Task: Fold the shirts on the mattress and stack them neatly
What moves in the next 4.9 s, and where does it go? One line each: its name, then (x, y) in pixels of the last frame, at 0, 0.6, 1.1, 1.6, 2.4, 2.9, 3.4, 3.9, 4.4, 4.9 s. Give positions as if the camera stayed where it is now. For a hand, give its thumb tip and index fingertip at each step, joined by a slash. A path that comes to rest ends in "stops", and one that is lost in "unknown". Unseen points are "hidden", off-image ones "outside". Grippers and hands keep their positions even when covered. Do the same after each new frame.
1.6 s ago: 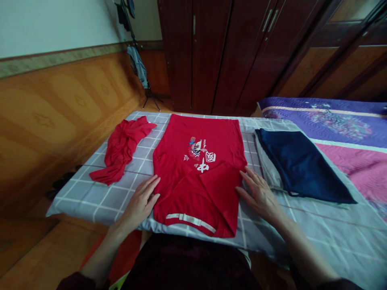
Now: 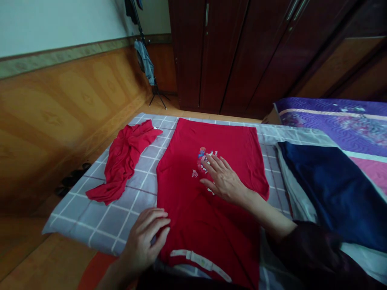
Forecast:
red printed shirt: (213, 189) (209, 191) (208, 185) (210, 183) (209, 195) (209, 197) (214, 213) (213, 208) (210, 166) (210, 166)
left hand: (166, 225)/(172, 222) (179, 198)/(180, 176) (178, 186)/(177, 167) (177, 185)/(178, 167) (148, 221)/(173, 219) (158, 217)/(173, 218) (144, 236)/(170, 239) (165, 222)/(171, 228) (193, 140)/(191, 139) (191, 142)/(189, 137)
right hand: (201, 181)/(201, 163) (242, 206)/(247, 185) (246, 189)/(253, 172) (242, 157)/(249, 148) (283, 286)/(249, 254) (261, 254)/(243, 246) outside/(282, 277) (289, 271)/(274, 255) (247, 149)/(245, 153) (251, 149)/(248, 152)

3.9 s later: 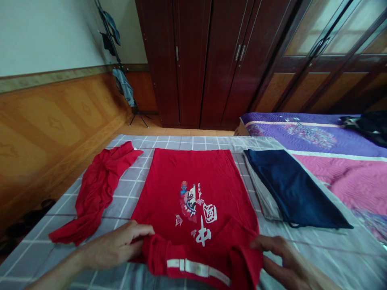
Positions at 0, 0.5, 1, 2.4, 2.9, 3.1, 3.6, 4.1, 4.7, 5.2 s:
red printed shirt: (195, 217) (192, 178) (192, 179) (195, 179) (197, 178) (196, 179) (195, 175) stops
left hand: (148, 243)/(155, 249) (173, 156)/(172, 155) (172, 158)/(170, 153) (159, 174)/(157, 161) (143, 195)/(143, 179) (142, 194)/(144, 180) (158, 183)/(162, 171) (184, 188)/(188, 174) stops
right hand: (259, 259)/(248, 249) (220, 159)/(220, 163) (224, 158)/(222, 161) (220, 158)/(222, 159) (240, 191)/(241, 185) (245, 191)/(244, 185) (229, 186)/(228, 177) (210, 186)/(216, 171) (211, 163)/(218, 154) (188, 165)/(190, 155)

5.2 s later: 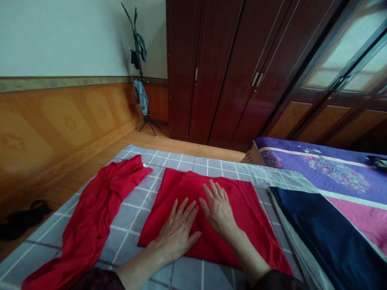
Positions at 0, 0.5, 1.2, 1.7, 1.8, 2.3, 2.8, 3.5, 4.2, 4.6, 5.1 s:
red printed shirt: (209, 217) (215, 217) (214, 212) (217, 209) (216, 210) (217, 210) (216, 212) (217, 211) (217, 215) (216, 215) (220, 215)
left hand: (198, 232)/(201, 209) (180, 177)/(182, 177) (184, 175)/(183, 178) (186, 176)/(184, 179) (187, 176)/(184, 179) (186, 175)/(185, 176) (185, 175)/(186, 175) (188, 176)/(187, 172) (169, 195)/(169, 195) (162, 203)/(160, 208) (188, 236)/(186, 202)
right hand: (204, 199)/(205, 185) (185, 216)/(189, 195) unknown

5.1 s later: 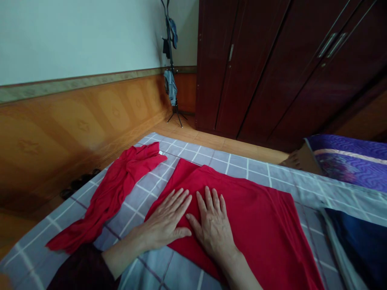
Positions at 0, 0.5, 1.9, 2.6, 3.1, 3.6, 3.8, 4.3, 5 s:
red printed shirt: (233, 226) (230, 232) (218, 245) (214, 243) (210, 243) (195, 238) (183, 231) (172, 224) (167, 224)
left hand: (190, 237)/(193, 199) (199, 211)/(202, 189) (133, 243)/(154, 244) (161, 242)/(172, 214) (152, 200)/(158, 191) (143, 193)/(152, 189) (145, 196)/(154, 191) (148, 199)/(157, 193) (148, 201)/(157, 195)
right hand: (189, 214)/(197, 193) (200, 213)/(202, 192) outside outside/(317, 285) (297, 286)/outside (266, 258)/(271, 252) (223, 212)/(226, 203) (161, 208)/(165, 192) (151, 207)/(153, 201)

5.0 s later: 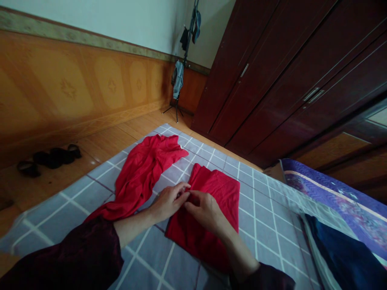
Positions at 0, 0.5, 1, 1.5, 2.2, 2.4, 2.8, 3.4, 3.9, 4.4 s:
left hand: (189, 193)/(192, 189) (185, 221)/(204, 217) (183, 230)/(184, 233) (183, 236)/(181, 237) (198, 219)/(197, 219) (196, 231)/(202, 204) (193, 232)/(203, 207) stops
right hand: (191, 199)/(186, 194) (210, 175)/(206, 171) (202, 166)/(203, 166) (203, 168)/(200, 163) (199, 171)/(201, 162) (197, 185)/(196, 176) (186, 176)/(190, 164) (202, 177)/(207, 165) (227, 182)/(236, 172) (212, 202)/(219, 185)

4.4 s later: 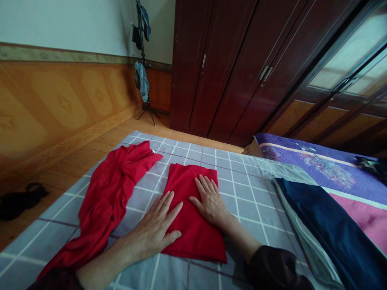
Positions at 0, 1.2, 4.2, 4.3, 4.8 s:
red printed shirt: (190, 211) (197, 213) (293, 259) (340, 273) (374, 250)
left hand: (176, 232)/(183, 205) (209, 215)/(212, 193) (280, 229)/(254, 209) (291, 229)/(263, 207) (339, 208)/(321, 198)
right hand: (191, 197)/(196, 178) (217, 277)/(211, 254) unknown

